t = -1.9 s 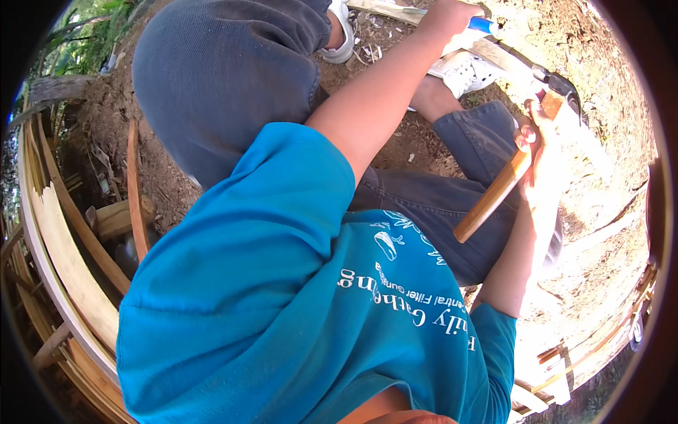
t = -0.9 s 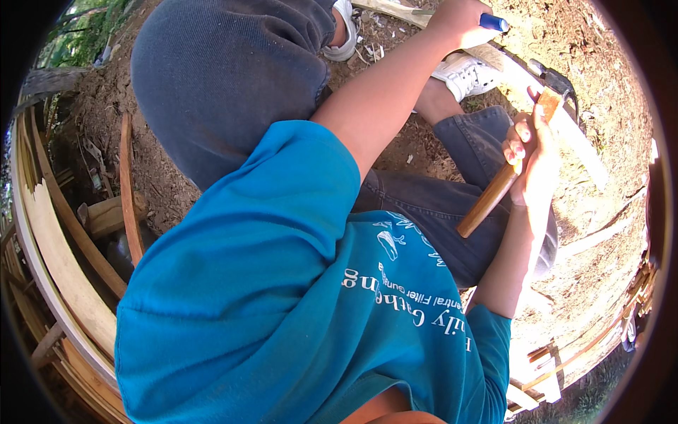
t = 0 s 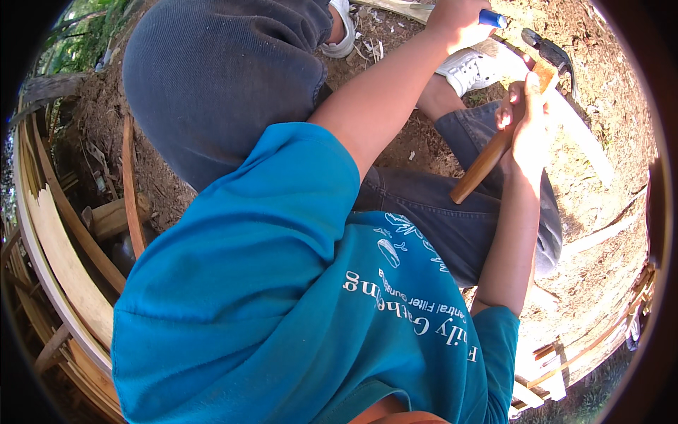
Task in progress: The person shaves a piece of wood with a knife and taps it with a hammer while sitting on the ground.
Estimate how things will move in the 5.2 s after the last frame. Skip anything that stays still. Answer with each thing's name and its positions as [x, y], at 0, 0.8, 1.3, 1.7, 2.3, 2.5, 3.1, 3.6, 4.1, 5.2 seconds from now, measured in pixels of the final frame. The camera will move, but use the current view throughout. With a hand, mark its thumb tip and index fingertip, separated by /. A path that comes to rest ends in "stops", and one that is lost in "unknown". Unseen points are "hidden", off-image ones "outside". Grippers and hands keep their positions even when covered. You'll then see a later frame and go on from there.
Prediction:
claw hammer with wooden handle: [515, 123] [508, 109] [504, 112] [503, 116] [499, 118] [495, 120] [496, 117] [497, 119] stops
blue-handled chisel knife: [485, 17] [487, 20] [489, 24] [476, 27] [483, 26] [483, 28] [484, 26] [485, 28] [474, 26] [480, 18]
left hand: [490, 19]/[487, 18] [490, 22]/[491, 18] [488, 27]/[497, 16] [477, 28]/[476, 19] [492, 35]/[499, 20] [489, 33]/[501, 17] [489, 29]/[497, 16] [488, 30]/[495, 18] [480, 30]/[477, 22] [480, 5]/[487, 4]
right hand: [530, 77]/[522, 70] [528, 62]/[523, 71] [520, 60]/[517, 71] [519, 63]/[515, 72] [509, 66]/[508, 81] [505, 67]/[503, 81] [512, 69]/[507, 77] [517, 67]/[508, 75] [518, 66]/[514, 76] [519, 62]/[515, 69]

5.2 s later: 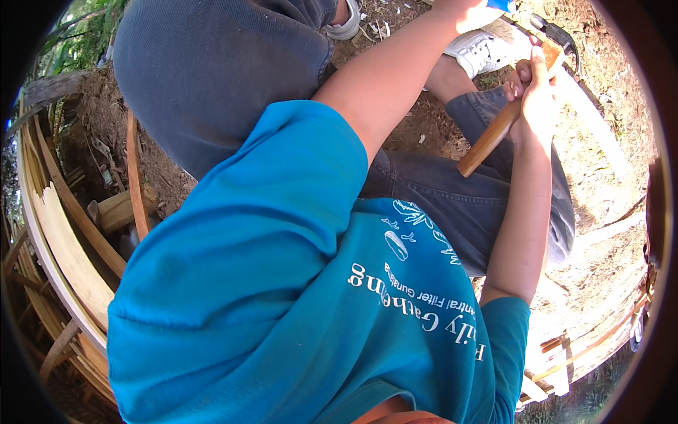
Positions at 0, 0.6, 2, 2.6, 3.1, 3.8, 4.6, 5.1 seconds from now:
claw hammer with wooden handle: [517, 104] [527, 110] [520, 110] [531, 111] [531, 109] [511, 101] [503, 96] [520, 104]
blue-handled chisel knife: [494, 3] [501, 6] [499, 12] [502, 7] [500, 4] [500, 9] [480, 5] [494, 10]
left hand: outside [506, 3]/[505, 5] [502, 17]/[506, 2] [506, 13]/[508, 4] [503, 8]/[508, 6] [500, 9]/[510, 1] [483, 7]/outside [499, 18]/outside
right hand: [535, 47]/[530, 54] [548, 57]/[546, 68] [535, 52]/[530, 58] [545, 57]/[542, 65] [548, 55]/[543, 62] [527, 49]/[523, 56] [520, 43]/[515, 57] [542, 53]/[538, 62]

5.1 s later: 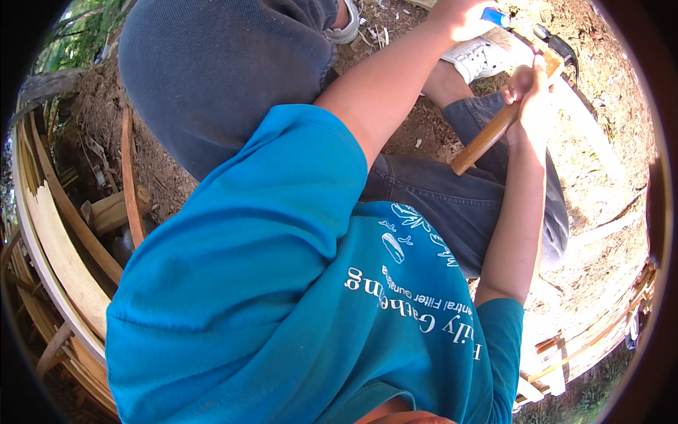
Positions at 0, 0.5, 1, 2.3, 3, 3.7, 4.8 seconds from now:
claw hammer with wooden handle: [514, 107] [492, 106] [505, 107] [503, 107] [499, 107] [495, 110] [500, 108]
left hand: [493, 22]/[501, 3] [484, 21]/[480, 9] [490, 18]/[499, 3] [494, 23]/[496, 9] [481, 17]/[477, 10] [491, 14]/[490, 9] [492, 22]/[496, 11]
right hand: [536, 56]/[532, 66] [507, 51]/[504, 63] [523, 54]/[518, 60] [527, 59]/[522, 52] [519, 56]/[512, 50] [515, 59]/[509, 60] [518, 57]/[513, 46]

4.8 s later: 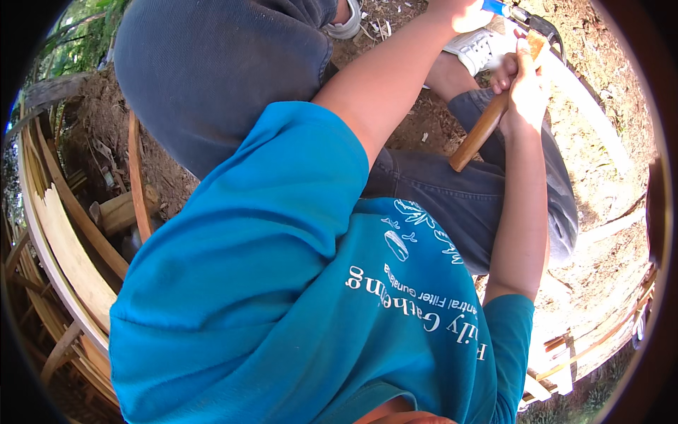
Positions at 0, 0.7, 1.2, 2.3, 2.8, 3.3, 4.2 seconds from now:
blue-handled chisel knife: [488, 5] [476, 1] outside outside [486, 2] [490, 4] [482, 4]
left hand: [491, 10]/outside [484, 3]/outside outside outside [488, 6]/outside stops
right hand: [520, 44]/[513, 33] [511, 41]/[508, 50] [526, 44]/[526, 56] [514, 36]/[513, 43] [527, 41]/[525, 53] [527, 44]/[524, 52] [516, 47]/[512, 44]

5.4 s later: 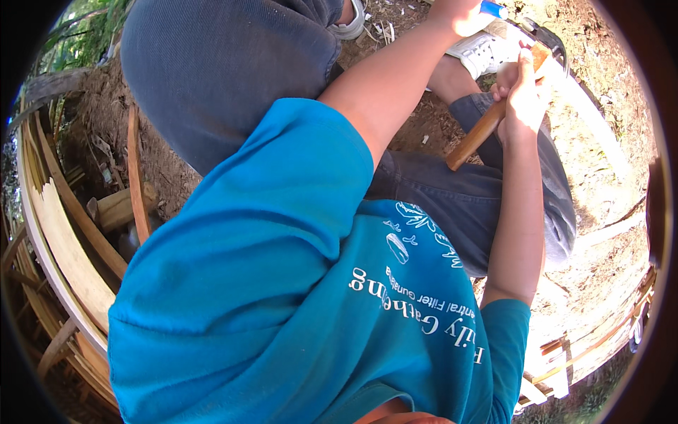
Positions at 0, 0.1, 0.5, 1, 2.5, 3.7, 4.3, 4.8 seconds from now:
left hand: [493, 15]/[487, 3] [497, 17]/[490, 5] [495, 17]/[488, 5] [489, 9]/[485, 3] [470, 1]/outside [496, 14]/[498, 1] [493, 8]/[491, 2] [489, 5]/[489, 1]
right hand: [519, 54]/[515, 64] [513, 55]/[511, 66] [510, 52]/[507, 58] [514, 52]/[508, 55] [505, 45]/[502, 51] [516, 44]/[500, 40] [516, 48]/[508, 46] [519, 44]/[515, 56]

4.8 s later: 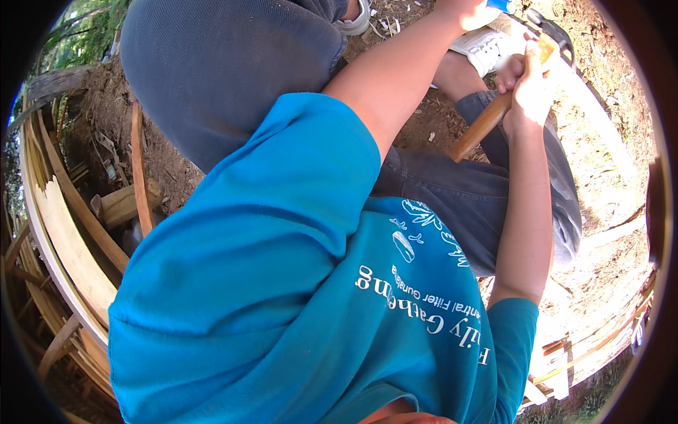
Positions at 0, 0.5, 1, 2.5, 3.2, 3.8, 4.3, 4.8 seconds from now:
claw hammer with wooden handle: [507, 96] [504, 100] [503, 101] [507, 101] [516, 102] [520, 99] [520, 99] [519, 104]
blue-handled chisel knife: [494, 2] [491, 4] [487, 5] [494, 1] [498, 4] [509, 4] [511, 10] [508, 10]
left hand: [495, 3]/outside [493, 2]/outside [492, 7]/[490, 1] outside [501, 11]/outside [510, 13]/[506, 7] [512, 20]/[509, 9] outside
right hand: [526, 43]/[522, 55] [513, 47]/[507, 45] [518, 49]/[513, 41] [520, 51]/[516, 59] [528, 49]/[526, 63] [538, 47]/[535, 53] [531, 43]/[531, 52] [533, 48]/[530, 57]

